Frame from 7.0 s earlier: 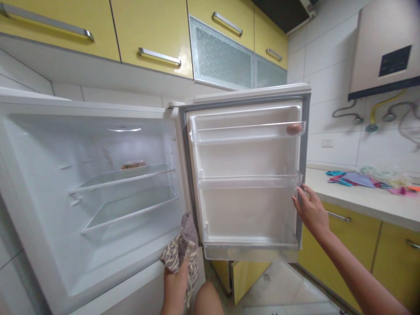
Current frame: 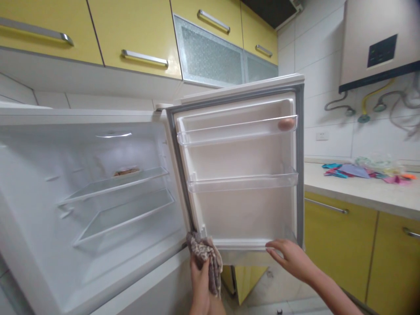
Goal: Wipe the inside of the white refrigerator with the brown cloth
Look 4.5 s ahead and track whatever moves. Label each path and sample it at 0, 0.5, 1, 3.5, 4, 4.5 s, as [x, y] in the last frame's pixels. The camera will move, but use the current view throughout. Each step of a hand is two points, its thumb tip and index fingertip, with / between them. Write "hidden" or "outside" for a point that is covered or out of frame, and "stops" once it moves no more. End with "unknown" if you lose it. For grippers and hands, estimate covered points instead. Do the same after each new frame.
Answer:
brown patterned cloth: hidden [211, 258] [244, 264] [260, 267] [282, 271] [283, 265]

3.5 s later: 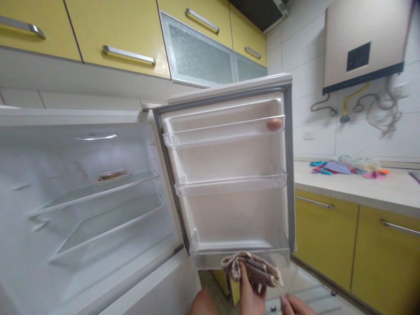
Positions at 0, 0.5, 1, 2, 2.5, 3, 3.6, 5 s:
brown patterned cloth: [253, 269] [274, 271] [275, 265] [217, 255] [244, 253] [253, 246] [215, 257] [206, 248]
left hand: [239, 264]/[246, 263] [261, 260]/[269, 261] [228, 273]/[224, 270] [196, 263]/[194, 253] unknown

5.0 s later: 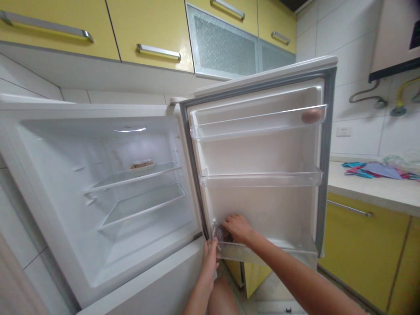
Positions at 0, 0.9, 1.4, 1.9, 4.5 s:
brown patterned cloth: [224, 236] [237, 224] [224, 201] [267, 199] hidden
right hand: [229, 231]/[226, 229] [236, 234]/[234, 235] [223, 211]/[212, 198] [262, 208]/[259, 190] unknown

